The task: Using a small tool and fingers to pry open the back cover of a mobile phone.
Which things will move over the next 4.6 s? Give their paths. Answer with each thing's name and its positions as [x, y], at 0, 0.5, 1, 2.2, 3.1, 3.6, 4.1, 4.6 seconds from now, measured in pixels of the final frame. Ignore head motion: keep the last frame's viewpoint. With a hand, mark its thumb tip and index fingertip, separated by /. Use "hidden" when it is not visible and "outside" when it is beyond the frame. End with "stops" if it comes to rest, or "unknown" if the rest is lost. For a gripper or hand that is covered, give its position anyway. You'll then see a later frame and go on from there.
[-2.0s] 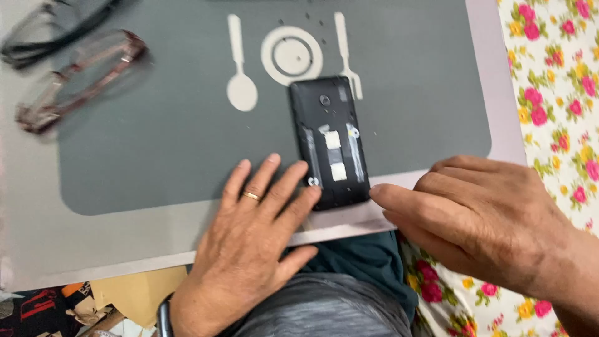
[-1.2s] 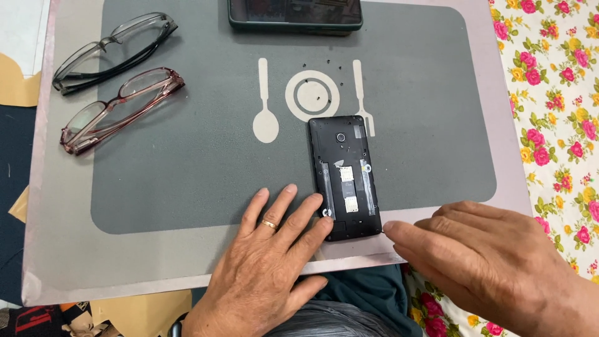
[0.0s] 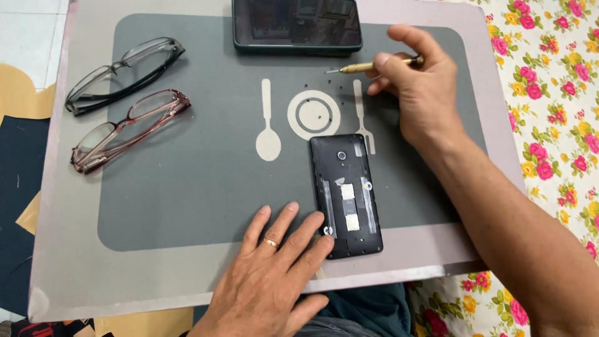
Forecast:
small gold precision screwdriver: [374, 66] [355, 71] [360, 79] [379, 162] [376, 167] [344, 156] [340, 164] [336, 172]
tiny black screw: [305, 81] [306, 84] [309, 91] [323, 177] [324, 179] hidden hidden hidden
right hand: [376, 59]/[388, 31] [356, 62]/[364, 34] [362, 71]/[372, 40] [381, 162]/[392, 128] [371, 169]/[376, 132] [351, 157]/[313, 130] [327, 165]/[289, 152] [335, 168]/[289, 150]

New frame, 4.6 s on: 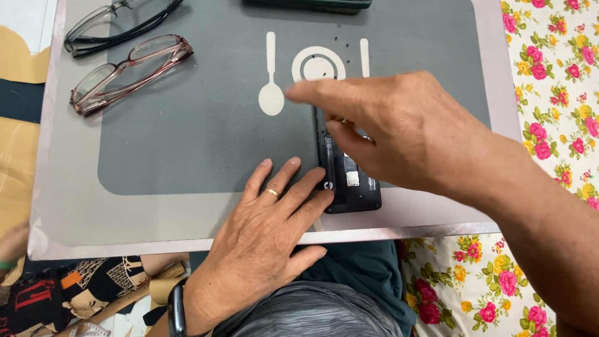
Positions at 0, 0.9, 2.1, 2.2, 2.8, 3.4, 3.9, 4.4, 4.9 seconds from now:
right hand: [341, 117]/[296, 95] [339, 98]/[315, 88] [341, 117]/[289, 86] [333, 114]/[300, 93] [348, 107]/[308, 91] [336, 77]/[315, 76] [341, 94]/[311, 66] [317, 81]/[311, 71] [329, 82]/[305, 51]

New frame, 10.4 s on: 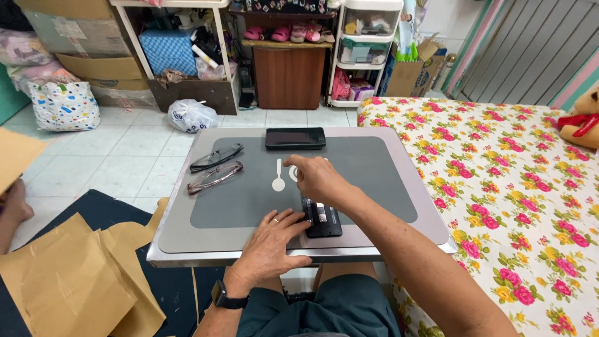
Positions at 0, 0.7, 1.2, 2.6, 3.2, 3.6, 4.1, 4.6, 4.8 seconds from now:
right hand: [306, 175]/[285, 167] [305, 177]/[296, 161] [300, 176]/[293, 166] [302, 178]/[297, 168] [307, 172]/[292, 158] [308, 172]/[292, 160] [303, 169]/[295, 167] [300, 172]/[298, 159] [309, 173]/[291, 160]

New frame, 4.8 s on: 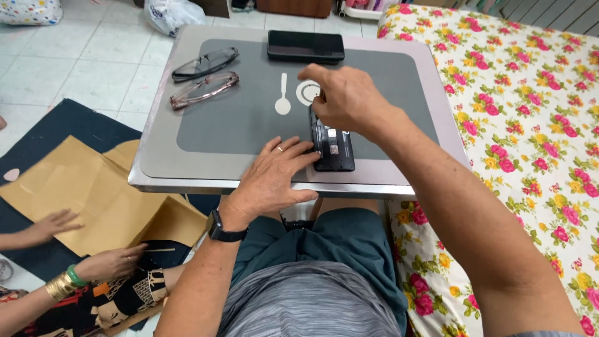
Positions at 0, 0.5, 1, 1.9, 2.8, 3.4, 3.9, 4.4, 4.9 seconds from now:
left hand: [315, 194]/[318, 156] [321, 200]/[323, 161] [321, 205]/[329, 165] [331, 213]/[329, 169] [326, 209]/[327, 166] [322, 205]/[323, 167] [317, 199]/[324, 165] stops
right hand: [324, 95]/[302, 76] [311, 103]/[303, 87] [315, 102]/[308, 85] [316, 100]/[311, 82] [312, 94]/[306, 94] [314, 109]/[295, 89] [318, 100]/[288, 80] [315, 93]/[311, 74] [321, 98]/[303, 79]

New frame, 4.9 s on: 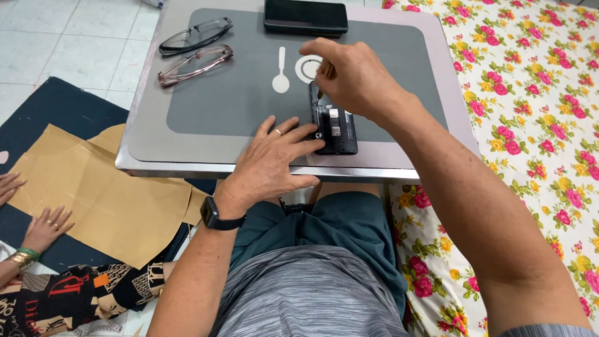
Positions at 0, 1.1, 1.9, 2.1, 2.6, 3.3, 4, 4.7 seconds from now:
left hand: [315, 180]/[324, 145] [316, 180]/[322, 144] [311, 192]/[322, 146] [299, 189]/[313, 145] [346, 159]/[350, 163] [361, 174]/[374, 168] [355, 163]/[364, 154] [351, 177]/[348, 163]
right hand: [322, 71]/[303, 50] [313, 73]/[291, 62] [311, 62]/[308, 64] [333, 71]/[305, 52] [340, 69]/[316, 65] [328, 68]/[316, 67] [337, 79]/[328, 88] [336, 72]/[310, 62]

